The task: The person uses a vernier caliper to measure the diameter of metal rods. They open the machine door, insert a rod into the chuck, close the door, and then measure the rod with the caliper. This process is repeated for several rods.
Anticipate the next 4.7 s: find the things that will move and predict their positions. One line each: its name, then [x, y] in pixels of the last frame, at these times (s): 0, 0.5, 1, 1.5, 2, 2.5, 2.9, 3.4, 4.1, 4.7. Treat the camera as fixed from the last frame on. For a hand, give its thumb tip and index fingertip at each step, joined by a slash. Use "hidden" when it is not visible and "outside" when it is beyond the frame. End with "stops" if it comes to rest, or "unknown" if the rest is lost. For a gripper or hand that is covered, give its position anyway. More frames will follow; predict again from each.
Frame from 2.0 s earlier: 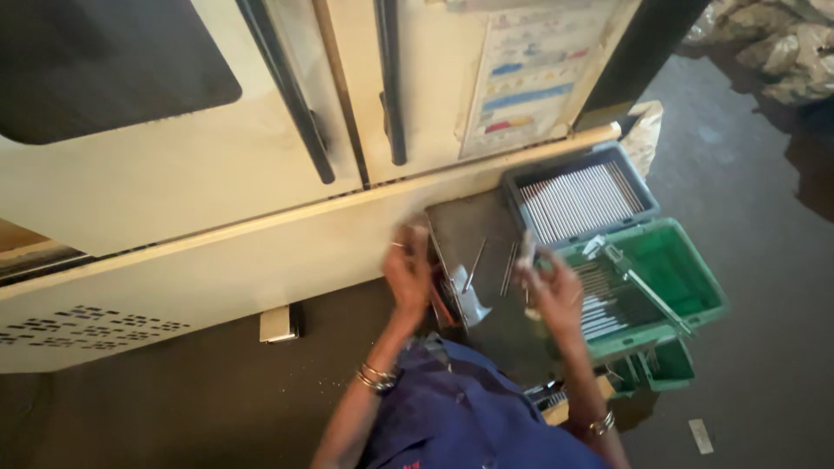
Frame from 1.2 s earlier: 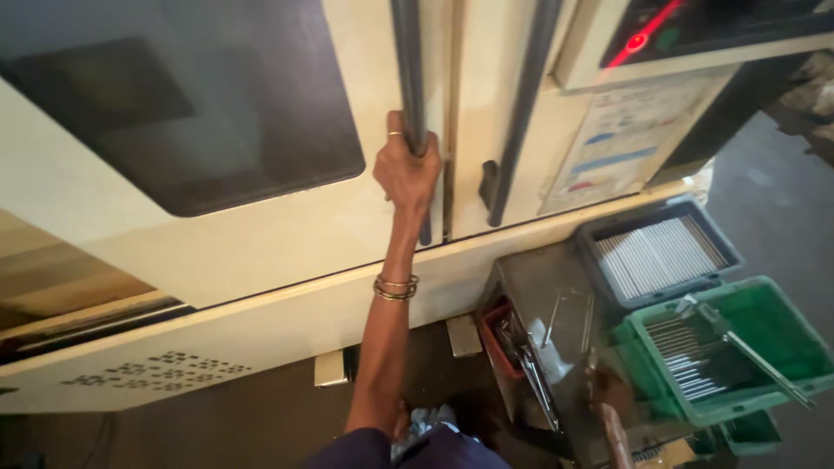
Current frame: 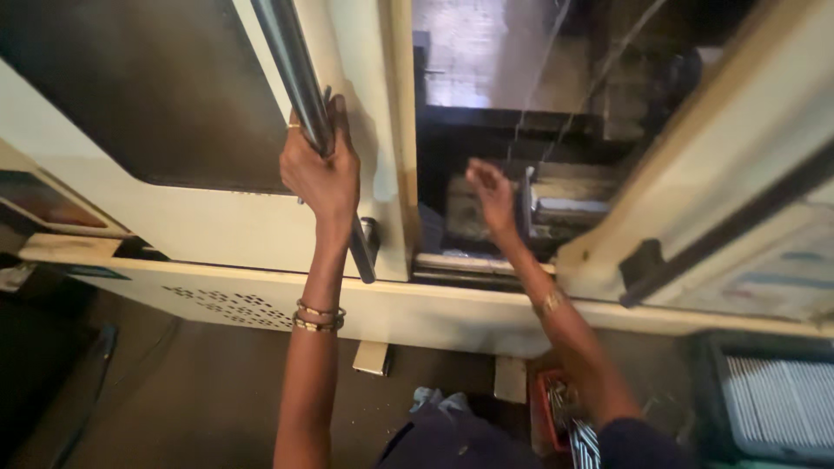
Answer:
cream sliding machine door with window: [208, 150] [174, 143] [164, 137] [160, 139] [163, 134] [165, 137] [163, 141] [144, 140] [151, 137] [151, 136]
thin steel rod: [326, 102] [263, 106] [251, 108] [247, 104] [248, 98] [248, 97] [243, 95] [219, 98] [224, 103] [222, 108]
thin steel rod: hidden [429, 69] [468, 70] [444, 70] [446, 63] [447, 61] [438, 59] [438, 63] [434, 66] [424, 69]
left hand: [339, 103]/[326, 105] [274, 110]/[266, 116] [262, 111]/[254, 107] [256, 101]/[252, 108] [258, 97]/[251, 101] [256, 93]/[257, 115] [252, 91]/[254, 113] [225, 91]/[226, 109] [232, 95]/[232, 112] [235, 102]/[249, 127]
right hand: [467, 171]/[469, 158] [428, 49]/[425, 58] [477, 61]/[474, 62] [443, 76]/[447, 74] [472, 57]/[483, 51] [461, 56]/[464, 57] [448, 58]/[452, 59] [460, 56]/[459, 54] [437, 78]/[448, 58] [423, 106]/[440, 71]

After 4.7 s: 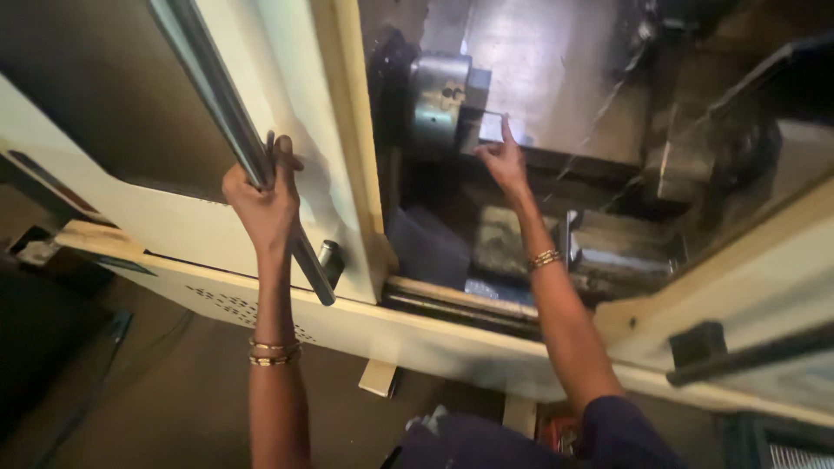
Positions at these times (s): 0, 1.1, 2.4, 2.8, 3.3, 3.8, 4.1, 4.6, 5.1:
cream sliding machine door with window: [189, 156] [313, 179] [455, 195] [458, 196] [444, 194] stops
thin steel rod: [270, 143] hidden [733, 262] [717, 249] [573, 430] outside outside outside outside
thin steel rod: [487, 113] [531, 139] hidden hidden hidden hidden hidden hidden hidden
left hand: [286, 138]/[295, 165] [367, 193]/[358, 205] [776, 278]/[718, 283] [748, 273]/[696, 280] [578, 428]/[581, 434] outside outside outside outside
right hand: [476, 147]/[499, 113] outside outside outside outside outside outside outside outside

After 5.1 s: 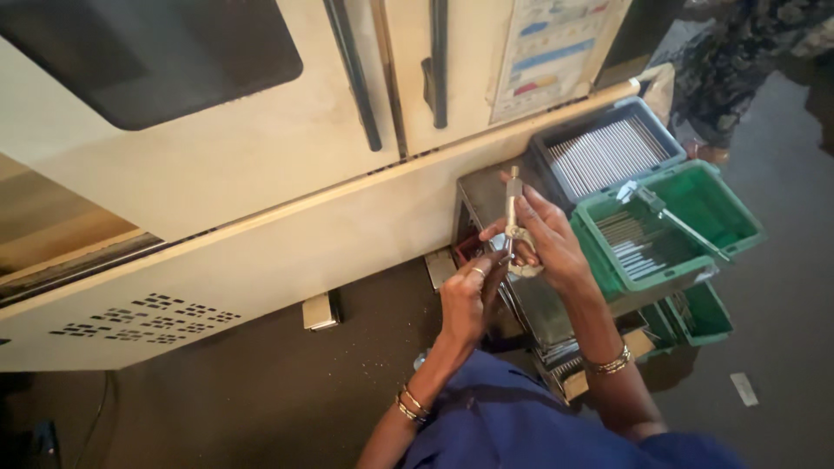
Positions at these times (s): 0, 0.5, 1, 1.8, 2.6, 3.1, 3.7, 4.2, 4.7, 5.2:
silver micrometer: [517, 228] [515, 208] stops
thin steel rod: [495, 274] [502, 270] [507, 276] stops
left hand: [503, 268]/[503, 253] [504, 248]/[505, 232] [508, 246]/[506, 233] [508, 249]/[510, 234] [501, 249]/[505, 235] [505, 249]/[510, 232] [511, 250]/[513, 236] [505, 249]/[508, 235] stops
right hand: [519, 199]/[502, 176] [518, 182]/[502, 161] [518, 180]/[505, 159] [528, 186]/[509, 164] [512, 186]/[503, 161] [510, 192]/[493, 169] [511, 195]/[497, 169] [513, 188]/[492, 169] [534, 186]/[502, 165] [531, 181]/[506, 160]

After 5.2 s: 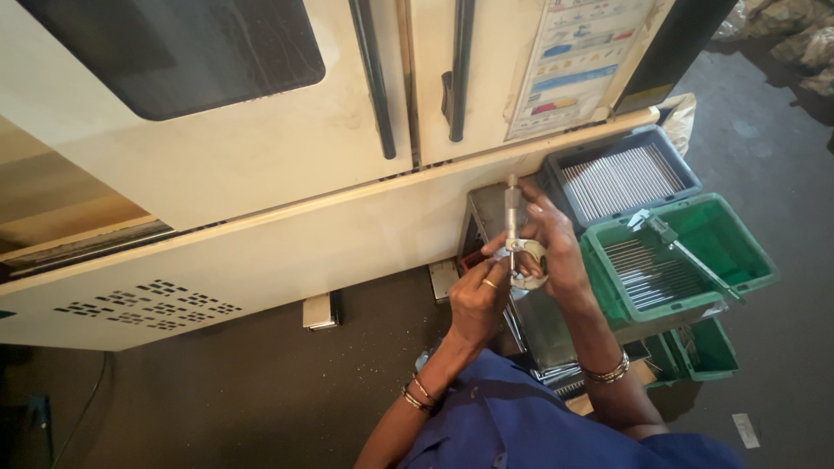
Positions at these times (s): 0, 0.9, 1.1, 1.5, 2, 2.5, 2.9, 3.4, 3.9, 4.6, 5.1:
silver micrometer: [517, 237] [516, 234] [517, 234] [523, 239] [517, 237] [516, 238] [523, 241] [524, 242] [520, 237] [557, 249] [543, 302]
thin steel rod: [508, 305] [508, 302] [508, 302] [513, 305] [508, 302] [506, 303] [512, 304] [512, 304] [508, 300] [482, 269] [480, 268]
left hand: [505, 274]/[511, 255] [504, 272]/[507, 254] [505, 275]/[507, 255] [509, 272]/[513, 259] [503, 272]/[507, 258] [500, 274]/[504, 259] [510, 274]/[515, 260] [513, 273]/[518, 259] [507, 267]/[511, 256] [489, 249]/[484, 240] [481, 254]/[476, 241]
right hand: [537, 208]/[514, 184] [524, 208]/[506, 187] [538, 201]/[514, 182] [563, 199]/[516, 183] [556, 198]/[510, 183] [555, 198]/[511, 185] [569, 201]/[520, 188] [537, 206]/[519, 193] [520, 207]/[510, 193] [553, 229]/[545, 229] [530, 287]/[542, 301]

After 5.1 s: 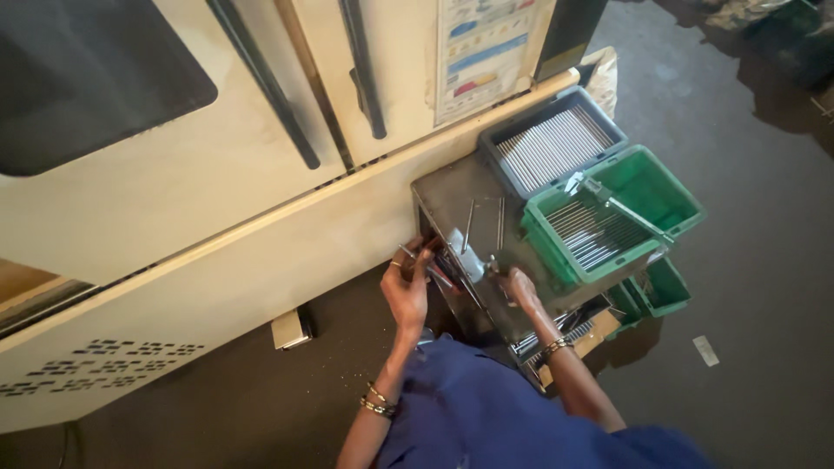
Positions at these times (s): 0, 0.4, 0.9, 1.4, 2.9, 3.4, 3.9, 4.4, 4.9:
thin steel rod: [427, 267] [423, 264] [414, 254] [413, 250] hidden hidden hidden hidden hidden
small bunch of steel rods: [489, 224] [496, 213] [482, 200] [474, 200] [526, 159] [515, 155] [519, 167] [514, 168] [514, 173]
left hand: [425, 253]/[418, 240] [420, 249]/[414, 237] [410, 240]/[406, 230] [403, 231]/[404, 225] [417, 229]/[423, 225] [425, 230]/[429, 225] [428, 233]/[435, 229] [431, 230]/[438, 226] [397, 215]/[402, 208]
right hand: [485, 271]/[499, 282] [473, 238]/[494, 232] [466, 219]/[488, 202] [472, 213]/[477, 205] [516, 154]/[529, 149] [500, 136]/[483, 121] [514, 166]/[515, 152] [517, 163]/[496, 139] [529, 165]/[526, 156]

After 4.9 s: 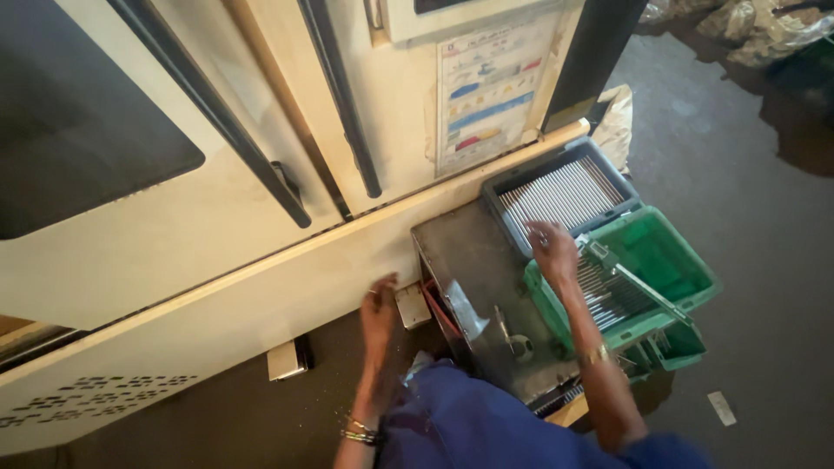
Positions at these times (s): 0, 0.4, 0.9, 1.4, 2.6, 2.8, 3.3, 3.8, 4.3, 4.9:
left hand: [388, 278]/[394, 270] [222, 162]/[171, 159] [219, 65]/[205, 68] [226, 84]/[219, 91] [227, 92]/[225, 100] [231, 94]/[228, 101] [233, 95]/[230, 102] [232, 94]/[229, 102] [231, 97]/[231, 105] [239, 99]/[237, 102]
right hand: [530, 231]/[528, 221] [561, 281]/[572, 274] [551, 287]/[564, 291] [556, 286]/[573, 293] [555, 294]/[567, 300] [551, 298]/[559, 300] [563, 286]/[578, 289] [568, 292]/[572, 296] [547, 293]/[567, 294] [554, 295]/[565, 301]

